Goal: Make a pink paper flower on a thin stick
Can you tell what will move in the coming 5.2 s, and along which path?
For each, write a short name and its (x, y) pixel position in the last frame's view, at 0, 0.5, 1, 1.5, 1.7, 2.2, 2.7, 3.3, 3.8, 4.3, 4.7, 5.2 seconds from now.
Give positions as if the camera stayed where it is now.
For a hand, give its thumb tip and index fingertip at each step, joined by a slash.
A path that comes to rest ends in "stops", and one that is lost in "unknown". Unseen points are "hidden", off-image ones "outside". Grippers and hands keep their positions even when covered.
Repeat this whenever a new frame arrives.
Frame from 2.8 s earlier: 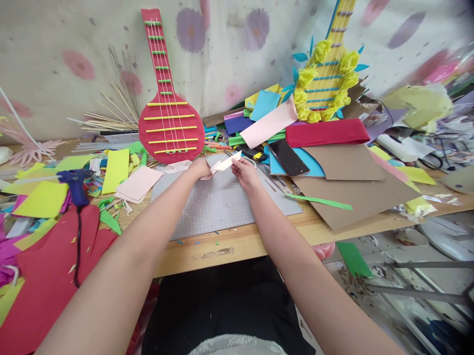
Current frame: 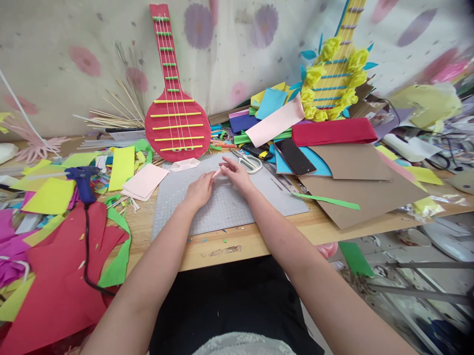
folded pink paper: (217, 174) (218, 179) (215, 180) (213, 185) (212, 186) (211, 184) (214, 181) (219, 176) (218, 170) (219, 166) (216, 169) (215, 170)
left hand: (213, 180)/(216, 174) (222, 182)/(223, 183) (223, 174)/(221, 181) (222, 178)/(221, 183) (222, 179)/(221, 183) (218, 182)/(218, 184) (222, 178)/(219, 183) (218, 181)/(215, 187) (215, 177)/(213, 182) (217, 173)/(217, 178) (213, 177)/(215, 179) (211, 179)/(212, 180)
right hand: (220, 168)/(219, 159) (221, 173)/(223, 168) (220, 169)/(223, 166) (217, 173)/(224, 175) (217, 173)/(224, 175) (219, 168)/(222, 177) (218, 173)/(225, 167) (224, 168)/(233, 164) (225, 162)/(231, 159) (214, 170)/(215, 169) (217, 165)/(221, 171) (218, 164)/(220, 169)

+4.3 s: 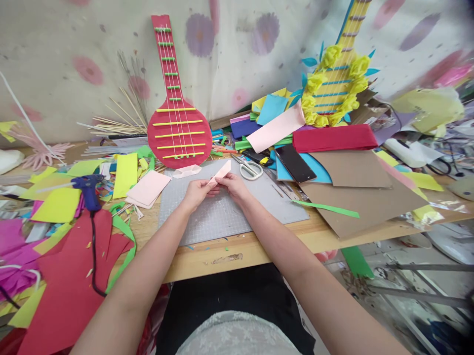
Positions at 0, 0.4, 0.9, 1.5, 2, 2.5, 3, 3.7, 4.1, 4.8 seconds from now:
folded pink paper: (220, 175) (218, 177) (216, 179) (211, 181) (183, 160) (140, 157) (148, 157) (155, 156) (167, 156) (193, 163)
left hand: (219, 181)/(218, 186) (215, 185)/(216, 187) (212, 187)/(214, 188) (220, 178)/(222, 182) (191, 165)/(192, 169) (154, 154)/(150, 159) (162, 155)/(158, 158) (170, 157)/(165, 159) (182, 158)/(176, 159) (200, 166)/(202, 169)
right hand: (215, 179)/(217, 177) (219, 173)/(222, 178) (219, 173)/(222, 177) (212, 175)/(214, 179) (215, 165)/(217, 165) (220, 150)/(219, 149) (228, 143)/(229, 146) (229, 135)/(229, 137) (229, 140)/(231, 142) (222, 153)/(220, 152)

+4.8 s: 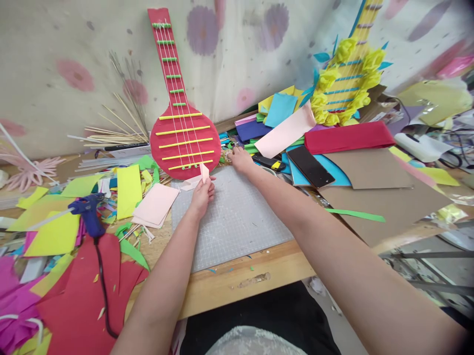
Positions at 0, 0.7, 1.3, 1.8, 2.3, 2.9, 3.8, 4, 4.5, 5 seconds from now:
folded pink paper: (204, 174) (210, 183) (205, 183) (209, 183) (209, 185) (216, 186) (214, 187) stops
small tape roll with white spool: (227, 156) (228, 195) (224, 194) (232, 193) (229, 192) (229, 198) stops
left hand: (212, 176)/(214, 179) (221, 191)/(219, 188) (215, 186)/(211, 189) (225, 193)/(219, 184) (221, 193)/(217, 193) (227, 196)/(222, 197) (227, 199)/(220, 199) (228, 200)/(220, 199) (220, 196)/(214, 196) (224, 196)/(217, 198)
right hand: (231, 158)/(228, 157) (222, 198)/(229, 198) (227, 197)/(225, 197) (226, 194)/(233, 195) (228, 194)/(227, 193) (224, 199)/(227, 198) (225, 200)/(223, 199) (224, 201)/(222, 200) (225, 196)/(224, 194) (225, 198)/(224, 197)

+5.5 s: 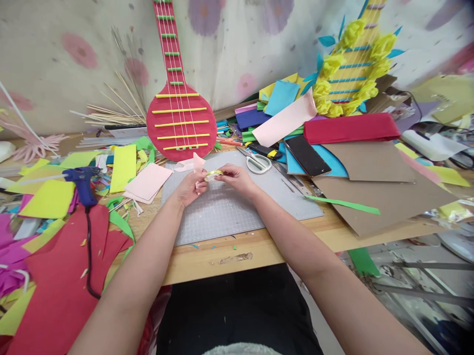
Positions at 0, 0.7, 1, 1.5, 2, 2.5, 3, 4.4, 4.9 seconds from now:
folded pink paper: (198, 164) (201, 166) (197, 163) (200, 166) stops
left hand: (208, 175)/(204, 176) (214, 176)/(207, 178) (211, 169)/(207, 173) (215, 171)/(208, 172) (216, 176)/(209, 175) (219, 180)/(209, 176) (222, 182)/(213, 178) (222, 181)/(213, 178) (219, 178)/(212, 175)
right hand: (213, 178)/(214, 176) (213, 180)/(213, 180) (214, 179)/(213, 179) (214, 179)/(215, 179) (218, 177)/(217, 176) (220, 175)/(220, 179) (220, 176)/(222, 182) (222, 175)/(224, 181) (221, 171)/(220, 179)

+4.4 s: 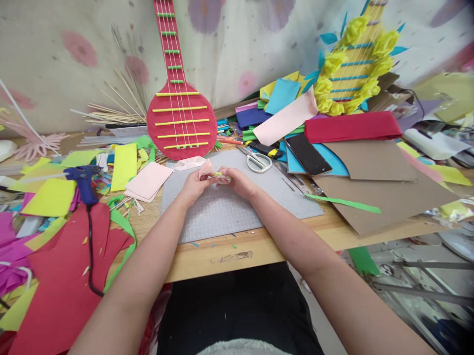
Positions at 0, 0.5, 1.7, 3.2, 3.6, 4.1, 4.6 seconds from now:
small tape roll with white spool: (218, 177) (219, 175) (227, 180) (229, 180) (230, 182) (231, 184) (230, 186)
right hand: (223, 174)/(225, 180) (221, 170)/(221, 178) (219, 174)/(230, 182) (223, 174)/(233, 181) (223, 175)/(233, 181) stops

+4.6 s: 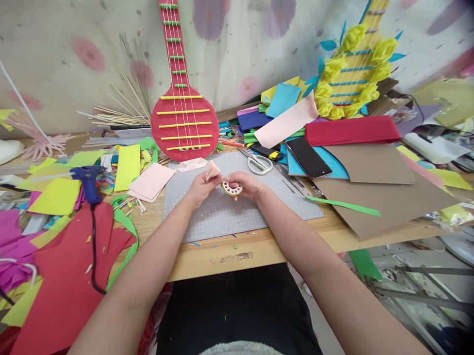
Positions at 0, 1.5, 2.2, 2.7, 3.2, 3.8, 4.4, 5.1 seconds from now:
folded pink paper: (213, 172) (208, 172) (208, 172) (206, 171) (200, 168) (206, 176) (211, 177) (202, 163)
small tape roll with white spool: (232, 187) (219, 178) (219, 177) (222, 179) (226, 182) (227, 183) (226, 183) (216, 176)
left hand: (224, 178)/(219, 181) (223, 179)/(215, 179) (222, 179)/(216, 179) (221, 178)/(214, 178) (213, 175)/(213, 171) (219, 180)/(218, 180) (214, 181)/(214, 181) (211, 173)/(208, 174)
right hand: (223, 179)/(237, 185) (224, 176)/(228, 185) (223, 175)/(228, 182) (222, 170)/(224, 181) (222, 173)/(228, 182) (221, 174)/(229, 182) (222, 173)/(229, 181) (221, 172)/(219, 164)

